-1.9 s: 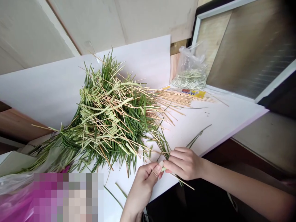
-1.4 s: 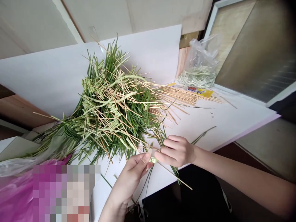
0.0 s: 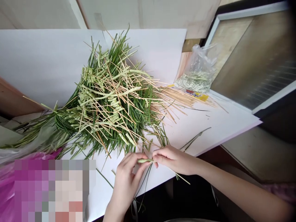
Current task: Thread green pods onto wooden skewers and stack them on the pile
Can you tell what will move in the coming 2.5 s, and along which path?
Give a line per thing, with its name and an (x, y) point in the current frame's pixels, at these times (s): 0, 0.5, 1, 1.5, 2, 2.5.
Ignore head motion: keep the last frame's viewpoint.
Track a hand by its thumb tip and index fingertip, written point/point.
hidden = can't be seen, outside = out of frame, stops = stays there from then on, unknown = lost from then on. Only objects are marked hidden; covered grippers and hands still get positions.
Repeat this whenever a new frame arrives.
short pale green pod: (146, 161) (150, 165) (153, 169) (158, 173) (154, 156) (141, 157)
left hand: (149, 162)/(149, 160) (149, 165)/(151, 173) (150, 163)/(146, 181) (151, 161)/(147, 180) (135, 160)/(136, 159) (128, 159)/(131, 157)
right hand: (151, 160)/(157, 168) (148, 162)/(161, 172) (152, 168)/(158, 175) (158, 168)/(162, 166) (152, 157)/(153, 157) (141, 158)/(137, 159)

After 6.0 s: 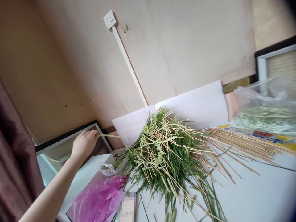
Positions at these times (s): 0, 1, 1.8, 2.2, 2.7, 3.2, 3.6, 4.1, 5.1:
long pale green pod: (109, 136) (208, 188) (199, 184) (199, 184) (188, 193) (177, 202) (197, 188) (196, 185) (185, 198)
left hand: (97, 136)/(97, 137) (172, 200)/(172, 196) (177, 201)/(179, 204) (172, 189)/(174, 190) (175, 197)/(176, 199) (179, 205)/(174, 219) (179, 200)/(173, 220) (178, 193)/(174, 212) (188, 199)/(185, 219)

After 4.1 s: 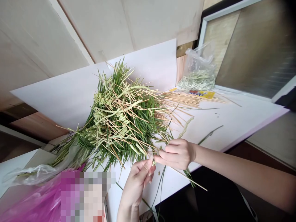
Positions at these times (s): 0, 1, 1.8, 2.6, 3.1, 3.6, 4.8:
long pale green pod: (176, 142) (160, 158) (174, 137) (148, 163) (145, 161) (149, 167) hidden
left hand: (154, 157)/(151, 176) (162, 157)/(160, 174) (137, 162)/(137, 162) (148, 161)/(149, 168) (143, 159)/(147, 165) (152, 165)/(153, 169) (169, 190)/(183, 182)
right hand: (157, 159)/(156, 158) (164, 155)/(160, 153) (162, 144)/(158, 141) (152, 163)/(133, 153) (149, 156)/(154, 164) (152, 162)/(160, 169) unknown

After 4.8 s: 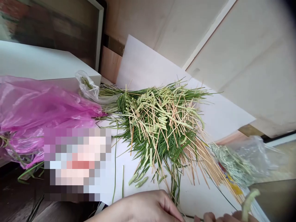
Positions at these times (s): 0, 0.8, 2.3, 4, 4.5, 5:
long pale green pod: hidden hidden (170, 190) outside (234, 208) (198, 206)
left hand: outside (151, 175)/(151, 171) (174, 197)/(168, 193) outside outside (154, 176)/(149, 172)

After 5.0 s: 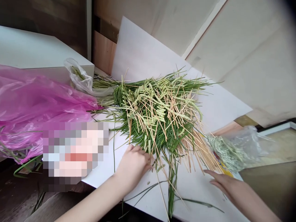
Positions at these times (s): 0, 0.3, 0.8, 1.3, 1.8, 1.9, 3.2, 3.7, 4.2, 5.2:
long pale green pod: (194, 192) (179, 192) (171, 189) (169, 184) (162, 179) (162, 180) hidden (190, 179) (165, 180) (172, 194)
left hand: (152, 167)/(147, 163) (154, 157)/(152, 160) (172, 192)/(165, 184) (165, 174)/(163, 175) (166, 185)/(163, 180) (166, 185)/(163, 181) (168, 170)/(157, 186) (151, 157)/(149, 153) (167, 185)/(163, 180) (179, 198)/(171, 210)
right hand: (206, 184)/(199, 172) (173, 192)/(164, 168) (163, 173)/(152, 170) (165, 169)/(159, 182) (163, 175)/(166, 192) (163, 176)/(167, 194) (202, 169)/(200, 172) (185, 176)/(180, 169) (167, 169)/(154, 166) (171, 195)/(171, 214)

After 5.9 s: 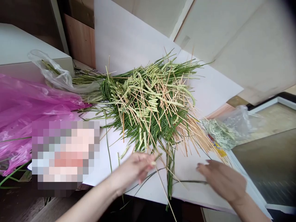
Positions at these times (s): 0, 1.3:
left hand: (161, 154)/(151, 172) (153, 168)/(148, 173)
right hand: (209, 172)/(198, 169) (216, 157)/(217, 159)

